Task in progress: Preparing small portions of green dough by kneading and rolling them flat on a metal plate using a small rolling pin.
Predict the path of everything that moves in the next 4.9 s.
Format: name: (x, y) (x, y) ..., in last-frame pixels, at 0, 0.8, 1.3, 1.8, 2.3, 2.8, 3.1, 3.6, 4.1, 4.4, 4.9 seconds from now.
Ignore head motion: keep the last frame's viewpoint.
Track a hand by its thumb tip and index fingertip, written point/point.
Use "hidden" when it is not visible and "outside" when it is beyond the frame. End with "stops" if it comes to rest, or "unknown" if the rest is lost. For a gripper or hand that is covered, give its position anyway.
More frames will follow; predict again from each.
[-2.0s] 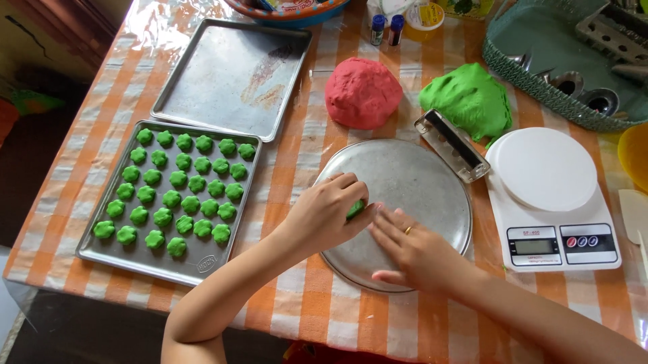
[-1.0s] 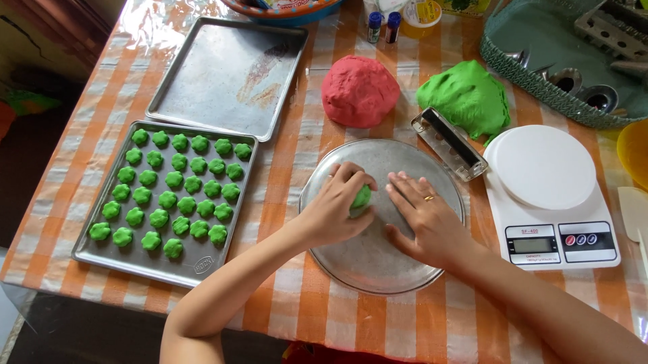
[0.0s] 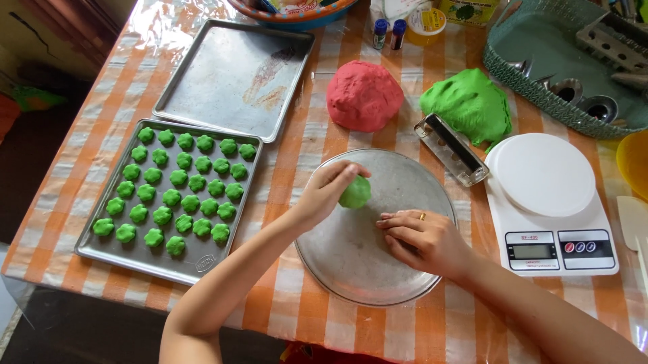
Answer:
small green dough ball: (353, 191) (351, 200) (354, 203) (357, 206) (359, 205) (361, 204) (363, 204) (358, 209) (353, 214) (352, 207) (351, 196)
left hand: (355, 166)/(368, 176) (350, 177)/(363, 172) (370, 215)/(363, 207) (369, 184)/(364, 197) (374, 206)/(355, 201) (372, 195)/(368, 196) (361, 193)/(361, 191) (379, 203)/(374, 199) (363, 224)/(365, 195) (369, 213)/(380, 208) (368, 195)/(374, 182)
right hand: (383, 237)/(384, 236) (384, 236)/(384, 237) (384, 236)/(385, 236) (383, 235)/(384, 236) (386, 235)/(386, 236) (383, 234)/(384, 234) (384, 236)/(386, 237) (383, 236)/(386, 234) (386, 236)/(385, 236) (380, 237)/(378, 229) (379, 235)/(380, 206)

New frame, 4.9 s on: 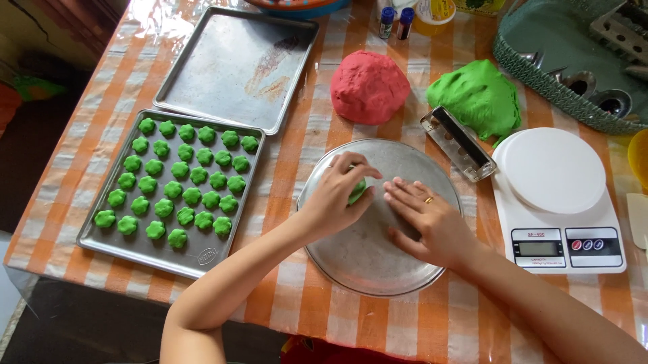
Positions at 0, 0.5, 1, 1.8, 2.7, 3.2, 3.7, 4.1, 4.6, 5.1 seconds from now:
small green dough ball: (355, 191) (346, 183) (359, 191) (365, 216) (362, 187) (367, 217) (357, 193) (365, 203) stops
left hand: (372, 189)/(379, 176) (363, 176)/(366, 166) (370, 194)/(354, 183) (376, 205)/(383, 203) (368, 178)/(378, 178) (385, 219)/(382, 206) (351, 173)/(367, 144) (371, 223)/(375, 207) (374, 180)/(384, 185) (375, 218)/(381, 207)
right hand: (384, 230)/(385, 201) (393, 217)/(393, 202) (393, 232)/(413, 242) (389, 228)/(403, 233) (390, 228)/(401, 233) (390, 228)/(401, 231) (391, 228)/(405, 233) (390, 226)/(399, 230) (389, 228)/(405, 233) (392, 225)/(405, 231)

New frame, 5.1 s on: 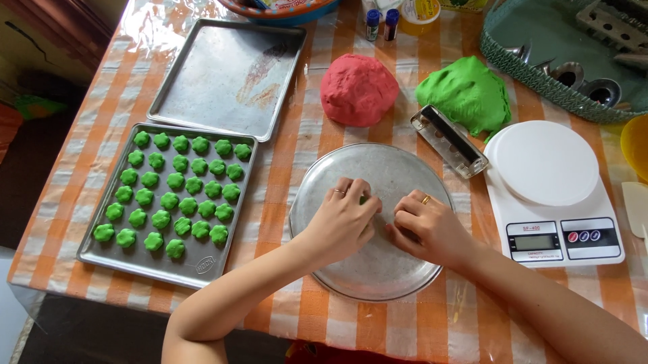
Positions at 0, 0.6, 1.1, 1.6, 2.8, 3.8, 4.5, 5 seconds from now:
small green dough ball: (361, 202) hidden hidden (369, 216) (369, 202) (361, 207) (357, 205) (362, 219)
left hand: (370, 219)/(375, 209) (381, 230)/(393, 202) (383, 223)/(384, 206) (383, 222)/(380, 188) (380, 205)/(367, 196) (379, 206)/(374, 194) (377, 205)/(375, 202) (380, 222)/(375, 217)

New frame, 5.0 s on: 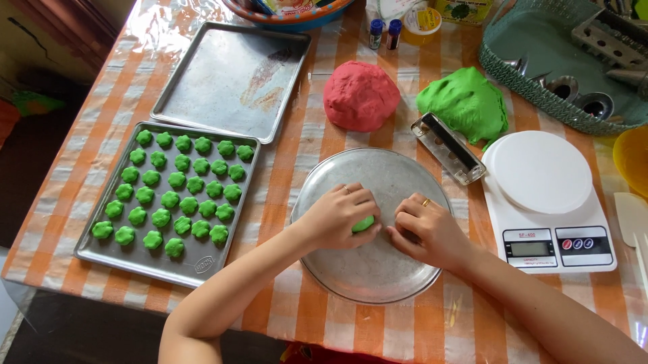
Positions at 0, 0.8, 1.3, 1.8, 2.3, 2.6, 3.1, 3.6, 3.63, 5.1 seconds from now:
small green dough ball: (361, 221) (366, 202) (364, 221) (360, 207) (362, 212) (371, 230) (365, 222) (359, 214) (360, 217) (368, 217)
left hand: (379, 224)/(374, 220) (381, 213)/(379, 198) (384, 225)/(382, 216) (395, 242)/(385, 232) (375, 209)/(375, 203) (387, 233)/(385, 222) (374, 204)/(378, 201) (377, 215)/(374, 210) (379, 219)/(376, 214) (385, 221)/(387, 204)

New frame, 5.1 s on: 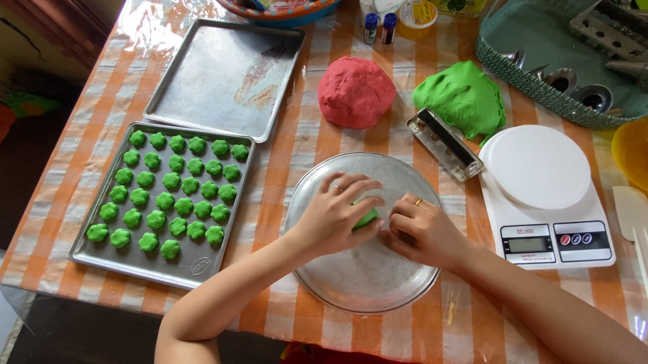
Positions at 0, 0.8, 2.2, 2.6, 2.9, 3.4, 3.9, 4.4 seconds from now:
left hand: (381, 219)/(383, 202) (376, 219)/(376, 200) (390, 226)/(389, 206) (381, 214)/(378, 211) (385, 222)/(383, 217) (389, 223)/(387, 220) (389, 222)/(390, 220) (382, 221)/(385, 220)
right hand: (380, 231)/(401, 237) (380, 231)/(398, 236) (381, 232)/(400, 236) (381, 231)/(400, 236) (380, 234)/(398, 236) (523, 233)/(535, 223) (564, 240)/(584, 232) (558, 248)/(575, 233)

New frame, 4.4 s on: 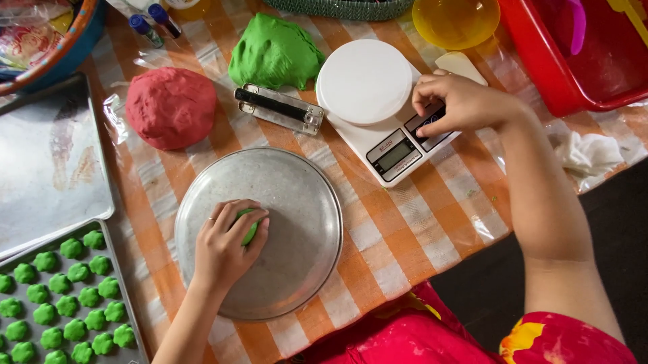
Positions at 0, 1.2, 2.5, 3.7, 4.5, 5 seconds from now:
small green dough ball: (246, 225) (232, 228) (368, 86) (366, 76) stops
left hand: (265, 217)/(267, 214) (259, 219)/(249, 214) (375, 108)/(381, 63) (378, 96)/(370, 46) (385, 66)/(355, 12) (387, 79)/(369, 26)
right hand: (422, 140)/(426, 120) (412, 76)/(418, 69) (403, 70)/(406, 75) (415, 53)/(417, 57) (437, 41)/(441, 22) (434, 43)/(436, 22)

